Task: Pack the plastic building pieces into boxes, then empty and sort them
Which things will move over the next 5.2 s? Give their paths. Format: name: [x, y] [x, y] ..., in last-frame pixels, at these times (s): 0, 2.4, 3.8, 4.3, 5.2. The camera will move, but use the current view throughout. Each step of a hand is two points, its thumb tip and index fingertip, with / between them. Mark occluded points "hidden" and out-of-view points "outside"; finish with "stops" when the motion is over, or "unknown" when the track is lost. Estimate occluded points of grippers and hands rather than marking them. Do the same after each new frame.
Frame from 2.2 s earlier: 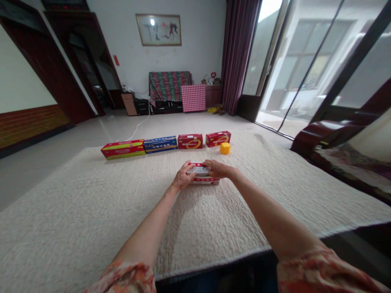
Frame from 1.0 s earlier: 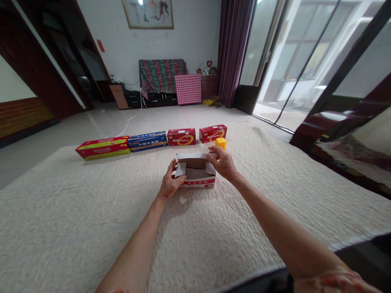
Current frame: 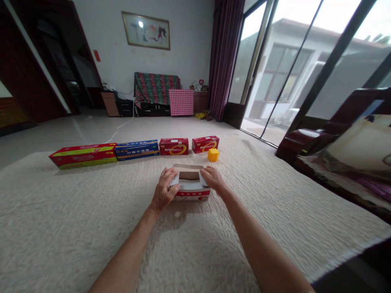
red and white cardboard box: [191, 184] [167, 195] [161, 197] [155, 189] [152, 189]
stack of yellow building pieces: [213, 155] [213, 155] [213, 156] [198, 169] [184, 186]
left hand: [176, 185]/[179, 173] [153, 184]/[161, 185] [150, 182]/[157, 179] [140, 177]/[149, 175] [138, 177]/[148, 174]
right hand: [202, 170]/[201, 176] [193, 185]/[188, 181] [208, 160]/[222, 150] [193, 173]/[207, 159] [175, 190]/[194, 171]

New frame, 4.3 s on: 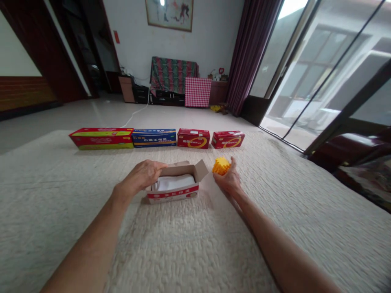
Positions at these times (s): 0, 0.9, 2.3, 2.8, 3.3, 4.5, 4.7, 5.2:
red and white cardboard box: [174, 184] [171, 184] [160, 178] [159, 178] [154, 177] [158, 185] stops
stack of yellow building pieces: [221, 167] [207, 186] [205, 183] [205, 183] [204, 184] [208, 182] stops
left hand: [159, 169]/[168, 168] [157, 169]/[166, 167] [189, 184]/[197, 181] [190, 187]/[192, 194] [180, 182]/[191, 180] [135, 175]/[140, 172] stops
right hand: [215, 171]/[233, 157] [197, 190]/[219, 170] [204, 191]/[211, 173] [203, 191]/[209, 173] [201, 192]/[205, 176] [177, 192]/[176, 179] [179, 193]/[176, 179] [182, 196]/[176, 179]

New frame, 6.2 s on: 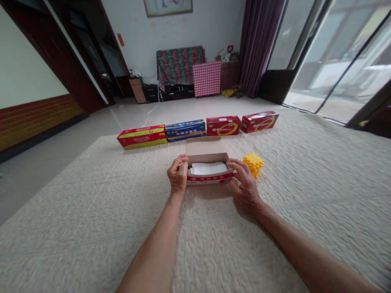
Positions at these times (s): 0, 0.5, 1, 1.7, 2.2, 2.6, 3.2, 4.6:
solid yellow toothed square: hidden hidden hidden hidden hidden hidden [252, 155] [199, 170]
left hand: [186, 163]/[188, 161] [186, 164]/[188, 161] [187, 166]/[190, 163] [177, 155]/[181, 153] [195, 156]/[201, 154] [195, 156]/[200, 153] [198, 159]/[200, 162] [191, 156]/[196, 157]
right hand: [234, 180]/[227, 166] [234, 182]/[229, 167] [234, 185]/[231, 169] [232, 179]/[231, 169] [232, 179]/[230, 170] [233, 179]/[229, 170] [253, 164]/[251, 154] [194, 173]/[203, 169]

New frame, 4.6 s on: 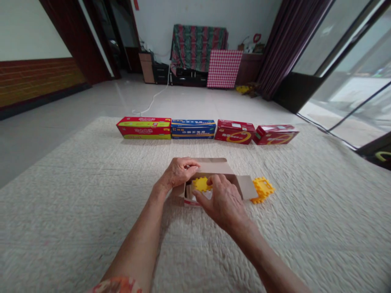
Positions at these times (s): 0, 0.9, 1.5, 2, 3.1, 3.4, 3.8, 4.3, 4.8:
hollow yellow toothed square: [263, 186] [263, 186] [264, 186] [271, 178] [222, 191] [219, 191] [219, 190] [223, 189] [223, 189]
right hand: [197, 190]/[207, 187] [212, 189]/[212, 198] [261, 191]/[266, 184] [265, 185]/[271, 178] [228, 192]/[222, 192] [228, 191]/[223, 190] [221, 189]/[221, 189] [267, 182]/[264, 174] [262, 193]/[262, 185]

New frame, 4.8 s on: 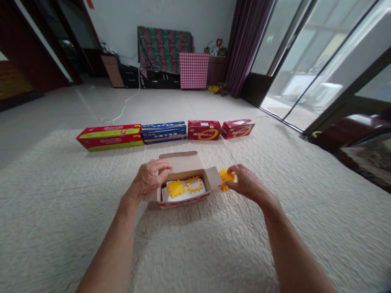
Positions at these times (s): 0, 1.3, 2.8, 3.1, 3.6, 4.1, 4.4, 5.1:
solid yellow toothed square: [227, 175] [173, 186] [175, 188] stops
hollow yellow toothed square: hidden [226, 176] [226, 176] [226, 177] [220, 171] [195, 182] [193, 185] [192, 185]
right hand: [227, 181]/[227, 174] [172, 188]/[181, 183] [236, 175]/[231, 167] [236, 184]/[218, 170] [223, 177]/[215, 165] [198, 188]/[190, 177] [198, 184]/[192, 183] [200, 184]/[197, 189]

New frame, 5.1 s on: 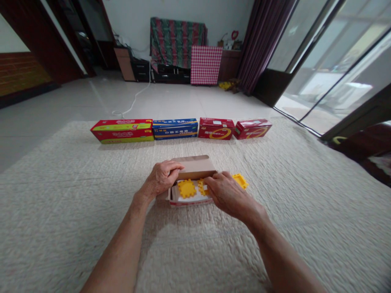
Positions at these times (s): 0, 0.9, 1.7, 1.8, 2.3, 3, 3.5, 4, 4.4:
hollow yellow toothed square: [239, 180] [239, 180] [240, 181] [240, 181] [240, 182] [224, 177] [210, 184] [205, 187] [205, 187]
right hand: [212, 187]/[209, 191] [213, 186]/[208, 189] [219, 180]/[216, 186] [233, 173]/[226, 175] [248, 188]/[232, 174] [229, 184]/[221, 170] [214, 191]/[208, 182] [245, 180]/[233, 169] [246, 189]/[232, 175]

